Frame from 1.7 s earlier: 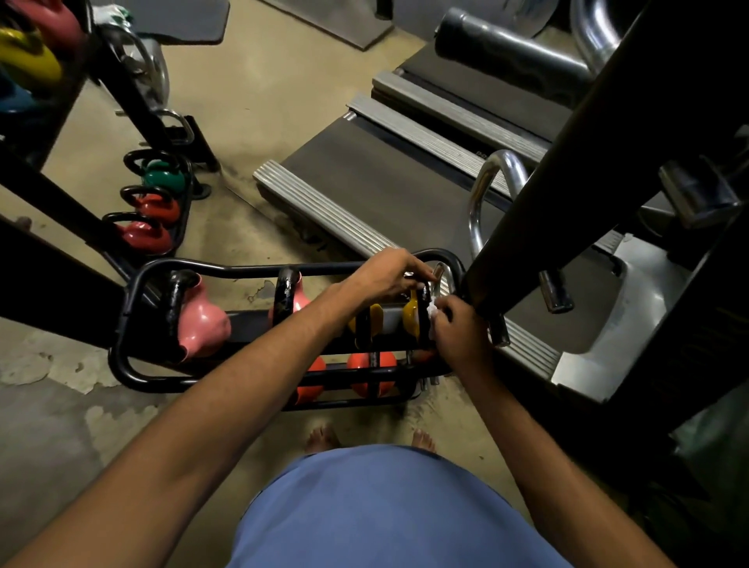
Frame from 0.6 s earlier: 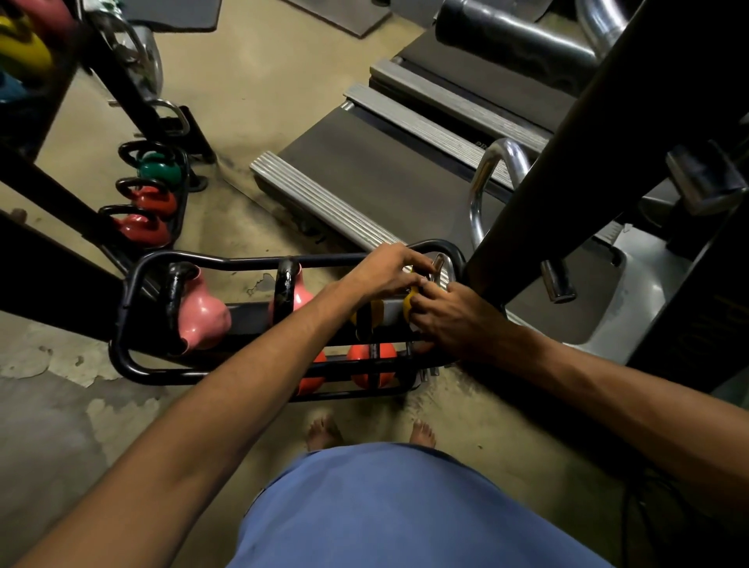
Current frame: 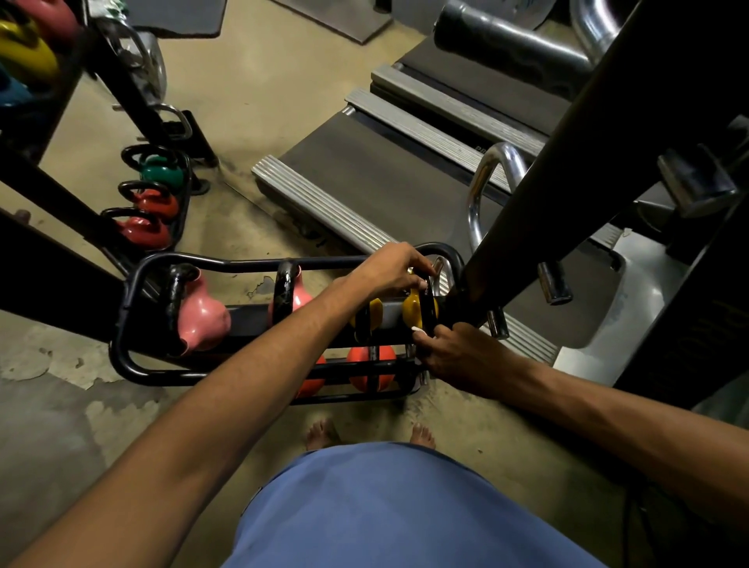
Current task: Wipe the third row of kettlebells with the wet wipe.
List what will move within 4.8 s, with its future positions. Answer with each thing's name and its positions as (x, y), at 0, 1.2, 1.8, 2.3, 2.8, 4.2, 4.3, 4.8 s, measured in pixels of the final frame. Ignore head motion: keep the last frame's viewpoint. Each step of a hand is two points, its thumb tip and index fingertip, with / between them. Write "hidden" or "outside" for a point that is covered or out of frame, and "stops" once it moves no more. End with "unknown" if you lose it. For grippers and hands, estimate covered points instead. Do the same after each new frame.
white wet wipe: (417, 331) (440, 316) (445, 301) (438, 310) hidden (442, 329) (443, 325) (437, 331)
left hand: (425, 285)/(435, 269) (432, 310)/(433, 263) stops
right hand: (438, 359)/(429, 357) (442, 315)/(431, 314) (448, 307)/(458, 308) (439, 316)/(434, 307) (434, 320)/(427, 321) (445, 326)/(441, 327) (445, 320)/(445, 322) (442, 324)/(438, 327)

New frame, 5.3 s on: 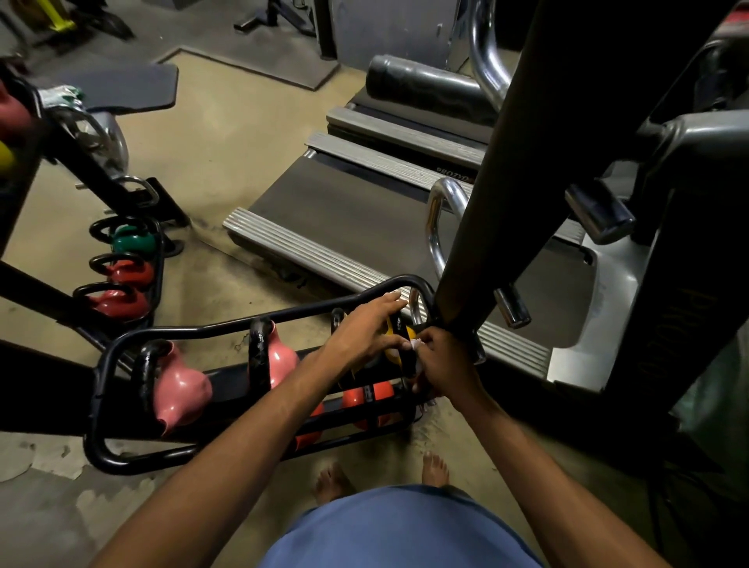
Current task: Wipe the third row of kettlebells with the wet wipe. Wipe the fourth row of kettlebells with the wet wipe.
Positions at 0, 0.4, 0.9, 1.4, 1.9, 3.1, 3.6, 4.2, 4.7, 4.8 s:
white wet wipe: (415, 344) (415, 347) (407, 318) (404, 337) (399, 360) outside (294, 486) (271, 385) hidden hidden
left hand: (407, 345)/(405, 295) (408, 347)/(405, 308) (399, 360)/(400, 316) (386, 373)/(386, 321) (394, 381)/(389, 321) outside (281, 510)/(278, 500) (293, 439)/(282, 412) stops
right hand: (412, 342)/(411, 346) (411, 350)/(414, 362) (405, 319)/(398, 312) (382, 299)/(378, 297) (411, 352)/(400, 354) outside (295, 485)/(298, 484) (271, 379)/(277, 381) (276, 390)/(275, 394) (274, 387)/(278, 387)

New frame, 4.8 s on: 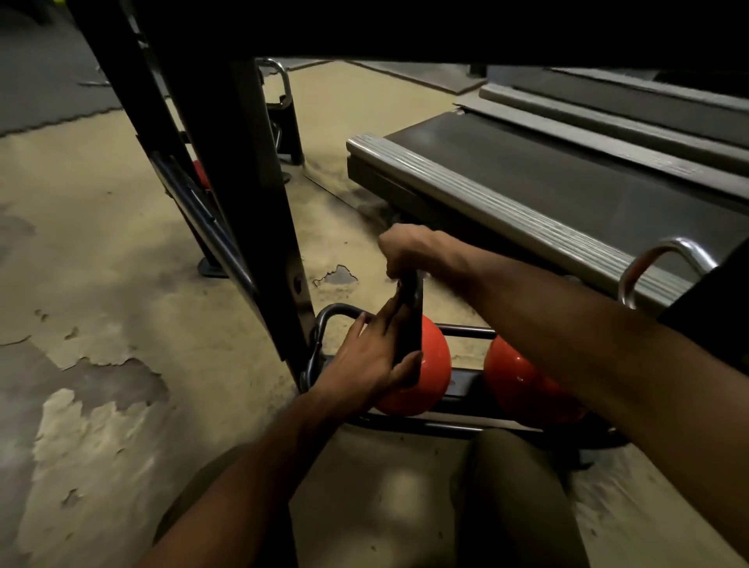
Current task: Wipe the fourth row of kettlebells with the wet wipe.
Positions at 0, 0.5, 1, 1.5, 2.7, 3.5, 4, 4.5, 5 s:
white wet wipe: hidden hidden (432, 287) (426, 292) (402, 269) (395, 282) (422, 280) (395, 310) (417, 281)
left hand: (427, 349)/(418, 286) (422, 352)/(412, 294) (421, 352)/(406, 297) (410, 362)/(399, 309) (410, 363)/(400, 305) (402, 368)/(408, 338) (398, 374)/(404, 343) stops
right hand: (395, 271)/(403, 269) (404, 260)/(417, 268) (428, 301)/(423, 297) (421, 293)/(410, 291) (412, 263)/(421, 274) (395, 275)/(402, 268) (424, 284)/(417, 288) (401, 298)/(404, 295) (420, 280)/(419, 286)

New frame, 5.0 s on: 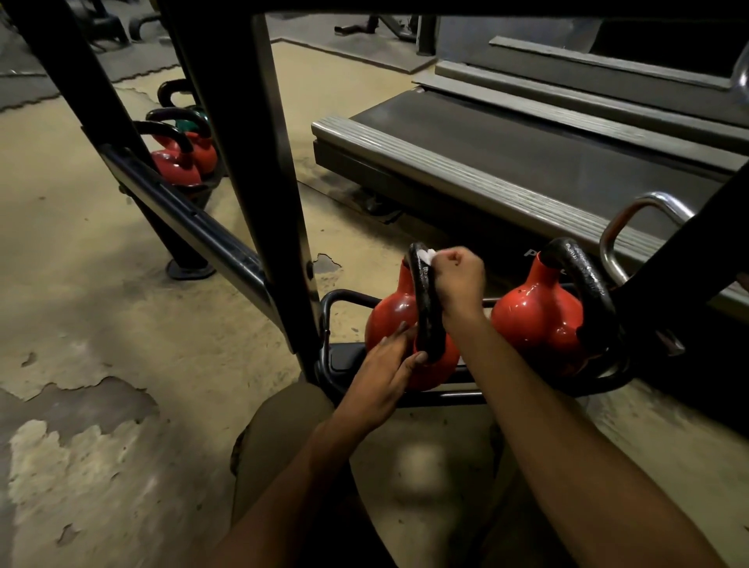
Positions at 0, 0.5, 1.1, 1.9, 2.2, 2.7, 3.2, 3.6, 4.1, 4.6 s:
white wet wipe: (427, 256) (437, 282) (414, 307) (434, 282) (407, 303) (439, 282) (433, 317) (435, 313) (425, 324) (433, 308)
left hand: (425, 351)/(422, 319) (425, 353)/(423, 320) (427, 351)/(423, 315) (426, 352)/(420, 319) (425, 352)/(429, 318) (428, 362)/(418, 320) (430, 360)/(417, 318) (420, 372)/(407, 327) stops
right hand: (430, 255)/(429, 261) (434, 281)/(428, 285) (413, 306)/(414, 302) (438, 284)/(441, 289) (410, 295)/(415, 288) (436, 282)/(438, 285) (443, 314)/(442, 308) (444, 311)/(445, 309) (421, 345)/(421, 333) (442, 308)/(429, 307)

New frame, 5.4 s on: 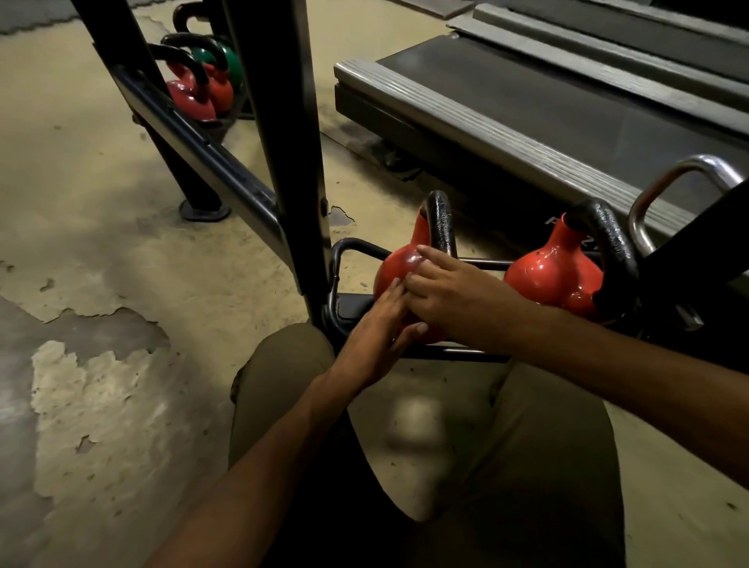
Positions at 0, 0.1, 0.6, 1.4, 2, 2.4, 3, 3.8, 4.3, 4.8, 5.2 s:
white wet wipe: (433, 267) (431, 268) (462, 267) (425, 285) (445, 289) (459, 292) (440, 224) (430, 271) (453, 214) (444, 245) (434, 276)
left hand: (427, 322)/(416, 279) (427, 322)/(418, 276) (425, 320)/(417, 276) (425, 321)/(416, 277) (426, 321)/(418, 277) (424, 320)/(417, 277) (448, 292)/(447, 271) (435, 307)/(435, 283) (431, 301)/(436, 279) stops
right hand: (420, 315)/(407, 296) (432, 308)/(427, 297) (458, 267)/(451, 253) (424, 315)/(423, 294) (429, 307)/(421, 297) (460, 295)/(462, 287) (451, 227)/(439, 226) (432, 294)/(423, 280) (444, 221)/(440, 220) (419, 209)/(414, 215) (436, 286)/(428, 282)

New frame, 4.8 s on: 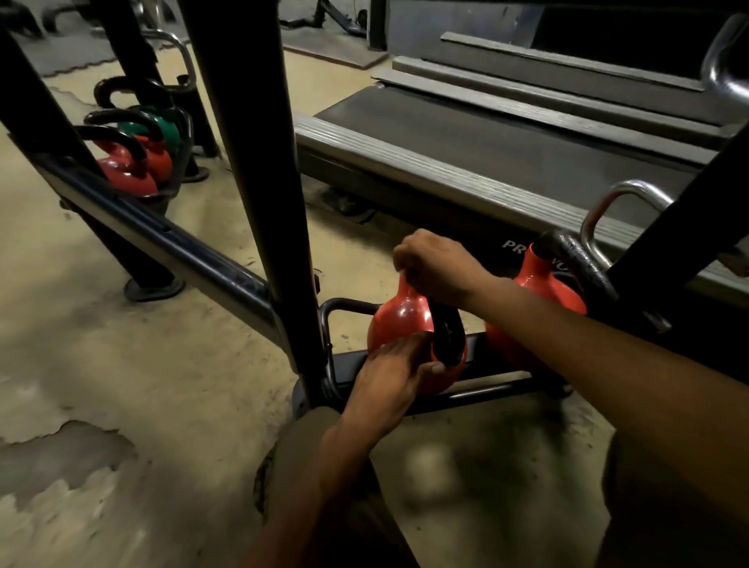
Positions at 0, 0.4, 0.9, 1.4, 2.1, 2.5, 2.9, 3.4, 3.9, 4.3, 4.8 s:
white wet wipe: (442, 300) (445, 337) (598, 216) (541, 240) (567, 234) (581, 246) (541, 249) (584, 245) (563, 224) (585, 254) (570, 237)
left hand: (443, 359)/(438, 335) (448, 357)/(445, 336) (598, 313)/(579, 266) (588, 321)/(588, 257) (617, 316)/(594, 255) (615, 316)/(582, 264) (606, 327)/(600, 262) (611, 323)/(596, 263) (601, 331)/(585, 311) (600, 332)/(585, 308) (599, 335)/(576, 305)
right hand: (407, 267)/(403, 272) (449, 347)/(441, 344) (598, 206)/(607, 207) (544, 241)/(551, 241) (564, 232)/(571, 241) (565, 252)/(552, 257) (547, 250)/(540, 245) (582, 245)/(578, 255) (558, 221)/(564, 235) (590, 254)/(584, 255) (572, 234)/(569, 233)

